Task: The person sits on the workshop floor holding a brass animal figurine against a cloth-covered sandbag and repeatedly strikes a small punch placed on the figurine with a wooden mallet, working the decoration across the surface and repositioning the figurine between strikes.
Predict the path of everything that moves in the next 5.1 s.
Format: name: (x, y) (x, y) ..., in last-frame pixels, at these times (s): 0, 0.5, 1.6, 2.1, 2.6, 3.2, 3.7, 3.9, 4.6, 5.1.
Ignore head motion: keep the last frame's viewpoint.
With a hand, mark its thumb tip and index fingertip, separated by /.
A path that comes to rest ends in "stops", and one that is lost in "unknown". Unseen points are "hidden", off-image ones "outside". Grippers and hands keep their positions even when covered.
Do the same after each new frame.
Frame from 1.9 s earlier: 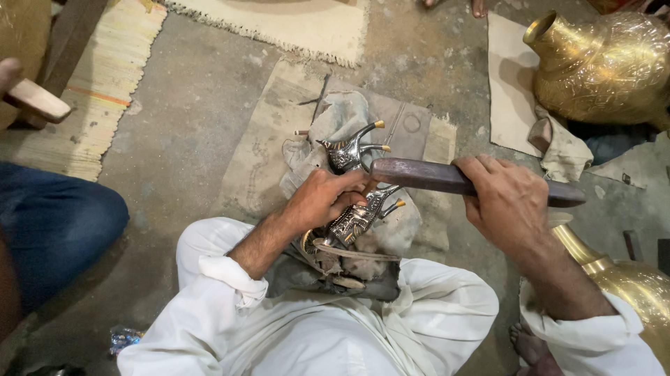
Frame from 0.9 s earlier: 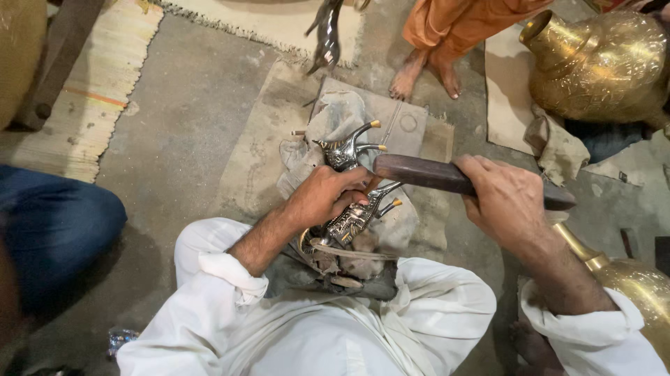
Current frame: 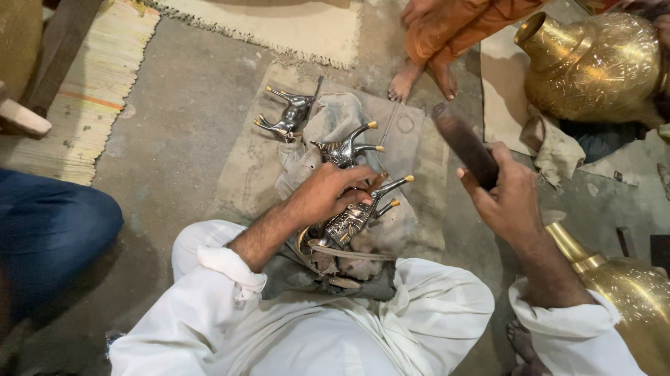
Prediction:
dark wooden mallet stick: (478, 162) (471, 187) (479, 167) (474, 174) (469, 188) (480, 175) (469, 180) (470, 193) (468, 192) (438, 205)
small metal punch: (376, 182) (375, 185) (376, 180) (372, 189) (373, 190) (373, 189) (365, 193) (364, 193) (365, 192) (374, 180)
left hand: (369, 200)/(373, 180) (369, 200)/(369, 184) (368, 198)/(372, 178) (366, 203)/(367, 185) (364, 204)/(368, 190) (368, 204)/(371, 185) (361, 207)/(366, 189) (361, 207)/(361, 193) (362, 204)/(366, 185) (370, 199)/(375, 177)
right hand: (462, 175)/(478, 156) (465, 193)/(466, 169) (469, 187)/(472, 161) (463, 188)/(471, 164) (466, 196)/(464, 167) (468, 193)/(472, 170) (466, 194)/(470, 166) (468, 203)/(458, 174) (463, 201)/(460, 174) (433, 232)/(443, 214)

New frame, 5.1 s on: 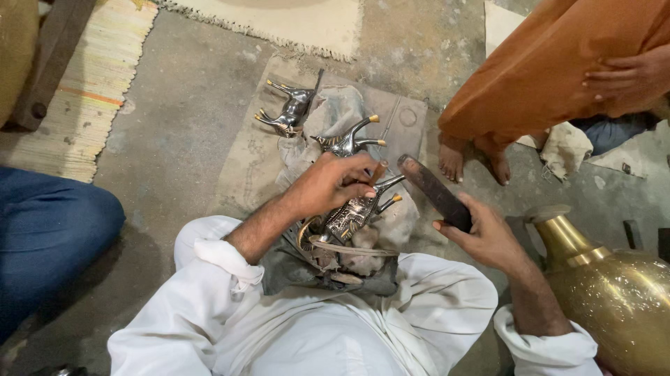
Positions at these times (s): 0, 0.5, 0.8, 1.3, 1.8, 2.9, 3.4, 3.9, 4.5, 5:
dark wooden mallet stick: (442, 198) (440, 193) (452, 181) (470, 146) (472, 150) (447, 129) (463, 128) (465, 127) (452, 113) (454, 135)
small metal punch: (377, 174) (375, 167) (375, 168) (377, 166) (379, 167) (350, 170) (351, 168) (351, 168) (352, 170) (346, 174)
left hand: (373, 193)/(378, 171) (375, 187)/(377, 154) (372, 187)/(372, 160) (374, 186)/(373, 161) (376, 187)/(378, 160) (361, 182)/(345, 165) (362, 185)/(347, 168) (365, 185)/(349, 169) (362, 186)/(347, 169) (362, 190)/(344, 175)
right hand: (436, 226)/(446, 208) (440, 219)/(449, 193) (447, 195)/(460, 176) (467, 173)/(467, 149) (466, 170)/(479, 151) (442, 140)/(434, 116) (454, 136)/(435, 116) (455, 132)/(436, 114) (450, 125)/(443, 105) (450, 149)/(437, 122)

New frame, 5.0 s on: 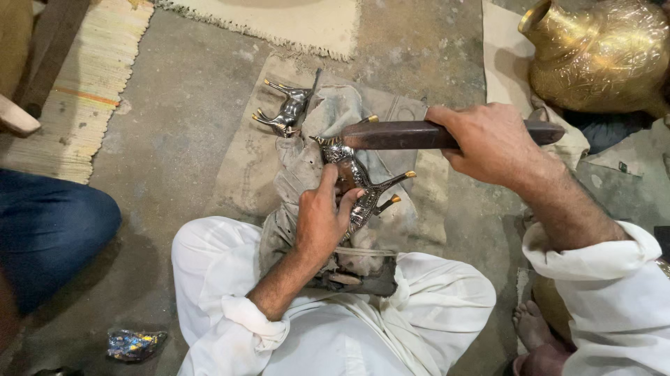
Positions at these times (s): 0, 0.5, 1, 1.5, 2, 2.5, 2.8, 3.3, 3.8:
dark wooden mallet stick: (452, 135) (439, 128) (455, 129) (448, 129) (460, 137) (449, 119) (442, 111) (435, 139) (404, 239)
small metal punch: (344, 173) (346, 178) (347, 178) (348, 181) (349, 181) (339, 181) (337, 179) (314, 175) (302, 203)
left hand: (361, 189)/(342, 175) (360, 192)/(342, 178) (360, 194)/(342, 175) (361, 193)/(344, 175) (360, 195)/(345, 182) (358, 190)/(337, 180) (358, 193)/(336, 177) (335, 187)/(319, 180) (318, 207)/(310, 198)
right hand: (448, 148)/(435, 122) (440, 140)/(425, 119) (445, 135)/(432, 116) (443, 137)/(436, 115) (453, 145)/(438, 130) (439, 129)/(423, 112) (433, 118)/(420, 104) (435, 162)/(442, 148) (384, 245)/(386, 237)

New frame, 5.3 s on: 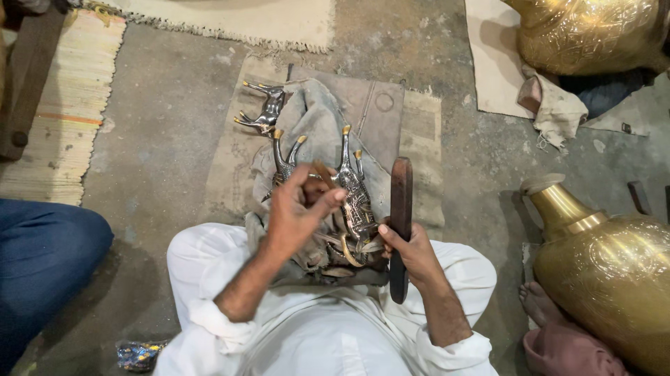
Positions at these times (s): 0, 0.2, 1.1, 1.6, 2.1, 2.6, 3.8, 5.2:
dark wooden mallet stick: (400, 230) (409, 228) (459, 188) (461, 193) (463, 196) (471, 202) (480, 212) (476, 193)
small metal punch: (326, 175) (328, 159) (367, 180) (368, 181) (372, 185) (375, 187) (370, 175) (377, 183)
left hand: (341, 196)/(333, 179) (336, 180)/(334, 157) (363, 195)/(363, 174) (365, 195)/(367, 175) (362, 198)/(372, 180) (356, 200)/(374, 182) (364, 191)/(371, 171) (364, 195)/(380, 175)
right hand: (383, 230)/(380, 229) (393, 227)/(391, 221) (457, 201)/(458, 168) (461, 199)/(466, 171) (465, 203)/(469, 179) (471, 206)/(474, 184) (466, 222)/(466, 192) (471, 197)/(473, 172)

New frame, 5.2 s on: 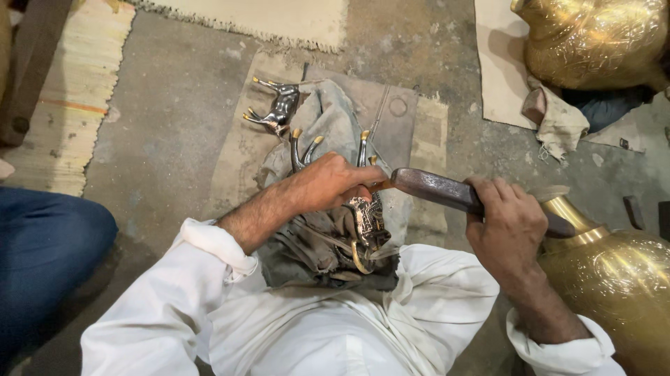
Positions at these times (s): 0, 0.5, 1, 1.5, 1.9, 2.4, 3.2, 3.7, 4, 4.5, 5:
dark wooden mallet stick: (478, 201) (462, 201) (476, 196) (478, 193) (479, 196) (476, 196) (455, 198) (464, 188) (468, 184) (481, 183) (491, 188)
small metal punch: (381, 186) (374, 161) (378, 181) (377, 180) (379, 183) (378, 182) (370, 156) (379, 178) stops
left hand: (368, 198)/(384, 178) (369, 179)/(374, 156) (372, 196)/(376, 175) (370, 197)/(376, 174) (372, 196)/(379, 174) (370, 196)/(381, 175) (368, 177)/(373, 152) (370, 194)/(379, 171) (370, 191)/(378, 169) (369, 192)/(381, 171) (368, 193)/(383, 172)
right hand: (473, 204)/(477, 180) (448, 219)/(462, 205) (472, 193)/(480, 168) (472, 196)/(477, 172) (470, 193)/(482, 172) (471, 200)/(476, 178) (458, 220)/(464, 196) (467, 195)/(478, 173) (468, 195)/(476, 170) (472, 192)/(484, 171) (469, 194)/(484, 177)

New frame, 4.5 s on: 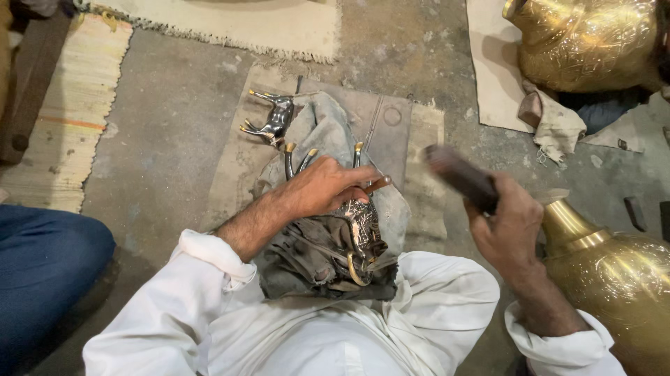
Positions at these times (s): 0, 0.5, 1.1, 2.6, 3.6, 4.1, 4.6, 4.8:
dark wooden mallet stick: (478, 188) (488, 193) (467, 205) (471, 202) (468, 211) (467, 213) (472, 217) (463, 217)
right hand: (469, 197)/(481, 176) (466, 199)/(481, 182) (468, 207)/(476, 187) (467, 206)/(473, 180) (468, 214)/(475, 196) (465, 219)/(476, 200) (465, 219)/(475, 200) (456, 225)/(466, 206)

